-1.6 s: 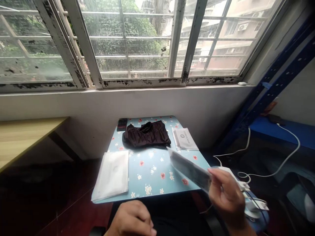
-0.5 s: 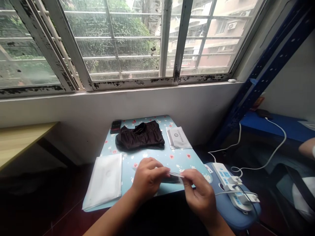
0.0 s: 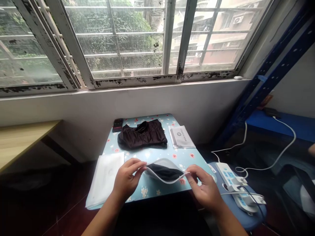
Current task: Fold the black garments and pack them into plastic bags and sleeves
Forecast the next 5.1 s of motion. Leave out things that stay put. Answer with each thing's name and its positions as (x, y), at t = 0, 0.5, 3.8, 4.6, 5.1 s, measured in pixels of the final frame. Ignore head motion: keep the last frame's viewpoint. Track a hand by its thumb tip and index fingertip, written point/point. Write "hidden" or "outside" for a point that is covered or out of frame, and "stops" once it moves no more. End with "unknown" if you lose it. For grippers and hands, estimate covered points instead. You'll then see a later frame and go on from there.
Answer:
frosted plastic zip bag: (165, 172) (166, 184) (111, 175) (107, 177) (107, 177)
black balaclava: (165, 173) (171, 189) hidden (157, 160) (147, 139)
left hand: (145, 168)/(148, 165) (159, 193)/(164, 190) (97, 198)/(103, 188) (136, 174)/(137, 157) (126, 141)/(127, 135)
right hand: (188, 175)/(187, 176) (168, 195)/(167, 183) unknown

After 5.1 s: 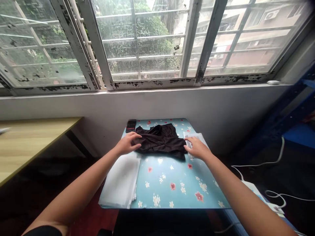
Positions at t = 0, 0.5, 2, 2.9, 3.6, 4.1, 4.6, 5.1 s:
black balaclava: (161, 144) (159, 143) (156, 137) (158, 142) stops
frosted plastic zip bag with logo: (199, 140) (199, 140) (199, 140) (212, 172) (216, 190) (202, 213) (210, 230) (187, 207)
black balaclava: hidden hidden hidden (210, 171) (213, 188) (199, 209) (208, 228) (186, 202)
left hand: (140, 144)/(141, 138) (139, 144)/(141, 145) (141, 137)/(142, 132) (150, 194)/(155, 192) outside/(199, 230) outside (186, 220)/(188, 216) (164, 201)/(166, 201)
right hand: (184, 147)/(183, 142) (184, 151)/(182, 148) (162, 147)/(162, 140) (208, 186)/(203, 181) (213, 219)/(205, 208) unknown

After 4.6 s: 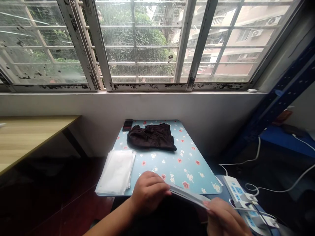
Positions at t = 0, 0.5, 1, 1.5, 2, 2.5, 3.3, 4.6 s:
frosted plastic zip bag with logo: (186, 195) (171, 184) (168, 185) (166, 188) (162, 187) (117, 163) (118, 169) (118, 169)
black balaclava: (186, 196) (172, 181) (169, 184) (175, 197) (183, 190) (191, 183) (132, 170) (137, 133)
left hand: (170, 192)/(172, 189) (154, 182)/(156, 182) (149, 182)/(151, 182) (161, 201)/(161, 202) (156, 188)/(164, 182) (119, 184)/(124, 167) (109, 164)/(105, 160) (112, 132)/(121, 128)

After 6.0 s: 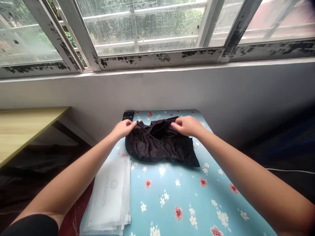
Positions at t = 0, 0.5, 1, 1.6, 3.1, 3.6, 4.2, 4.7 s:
frosted plastic zip bag with logo: (109, 193) (109, 193) (109, 193) (109, 193) (86, 210) (103, 195) outside outside
black balaclava: (161, 142) (159, 142) (161, 135) (163, 140) (163, 140) (163, 140) (163, 139) (167, 147)
stack of frosted plastic bags: (109, 195) (109, 195) (109, 195) (109, 195) (87, 211) (103, 197) outside outside
left hand: (136, 125)/(133, 127) (134, 129)/(132, 124) (151, 143)/(149, 135) (94, 163)/(95, 162) (87, 198)/(95, 184) (94, 178)/(97, 177) (132, 161)/(133, 155) (134, 161)/(138, 160)
right hand: (173, 126)/(178, 126) (165, 132)/(164, 117) (171, 148)/(172, 137) (137, 207)/(138, 182) (123, 204)/(123, 206) (133, 192)/(131, 176) (198, 159)/(191, 155) (219, 179)/(207, 174)

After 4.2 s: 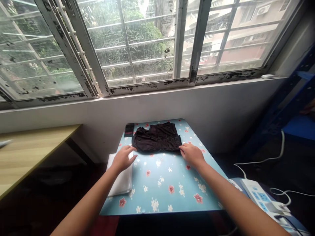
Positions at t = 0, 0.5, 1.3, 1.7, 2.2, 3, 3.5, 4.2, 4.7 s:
black balaclava: (157, 138) (159, 142) (168, 171) (168, 172) (168, 178) (170, 178) (182, 178) (183, 179) (185, 178)
left hand: (136, 155)/(136, 151) (137, 154)/(140, 154) (139, 156)/(140, 156) (138, 157)/(139, 157) (132, 177)/(135, 177) (140, 165)/(141, 164) (166, 171)/(164, 161) (164, 186)/(170, 189) (179, 186)/(183, 174)
right hand: (182, 149)/(178, 149) (193, 157)/(187, 156) (184, 147)/(180, 145) (183, 148)/(180, 147) (204, 180)/(201, 181) (195, 170)/(194, 170) (196, 171)/(195, 165) (195, 171)/(194, 168) (193, 165)/(192, 162)

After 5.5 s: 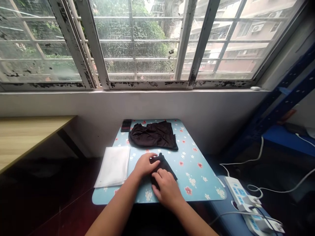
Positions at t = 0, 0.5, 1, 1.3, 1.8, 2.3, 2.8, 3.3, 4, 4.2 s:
frosted plastic zip bag with logo: (113, 166) (113, 166) (114, 164) (113, 163) (142, 161) (151, 161) (157, 165) stops
black balaclava: (163, 167) (155, 178) (155, 179) (155, 177) (156, 189) (161, 196) (156, 196) (156, 188) (159, 185) (161, 185)
left hand: (158, 161)/(158, 155) (142, 183)/(142, 163) (126, 167)/(123, 166) (119, 168)/(121, 168) (134, 164)/(136, 164) (143, 172)/(148, 166) (149, 177)/(155, 176) (147, 174)/(154, 170) (144, 179)/(155, 172) (148, 180)/(157, 175)
right hand: (155, 184)/(152, 178) (169, 193)/(161, 191) (166, 192)/(164, 193) (158, 168)/(155, 164) (154, 180)/(153, 176) (157, 185)/(156, 184) (156, 186)/(155, 186) (157, 175)/(158, 169) (167, 169)/(168, 162) (167, 167)/(169, 163)

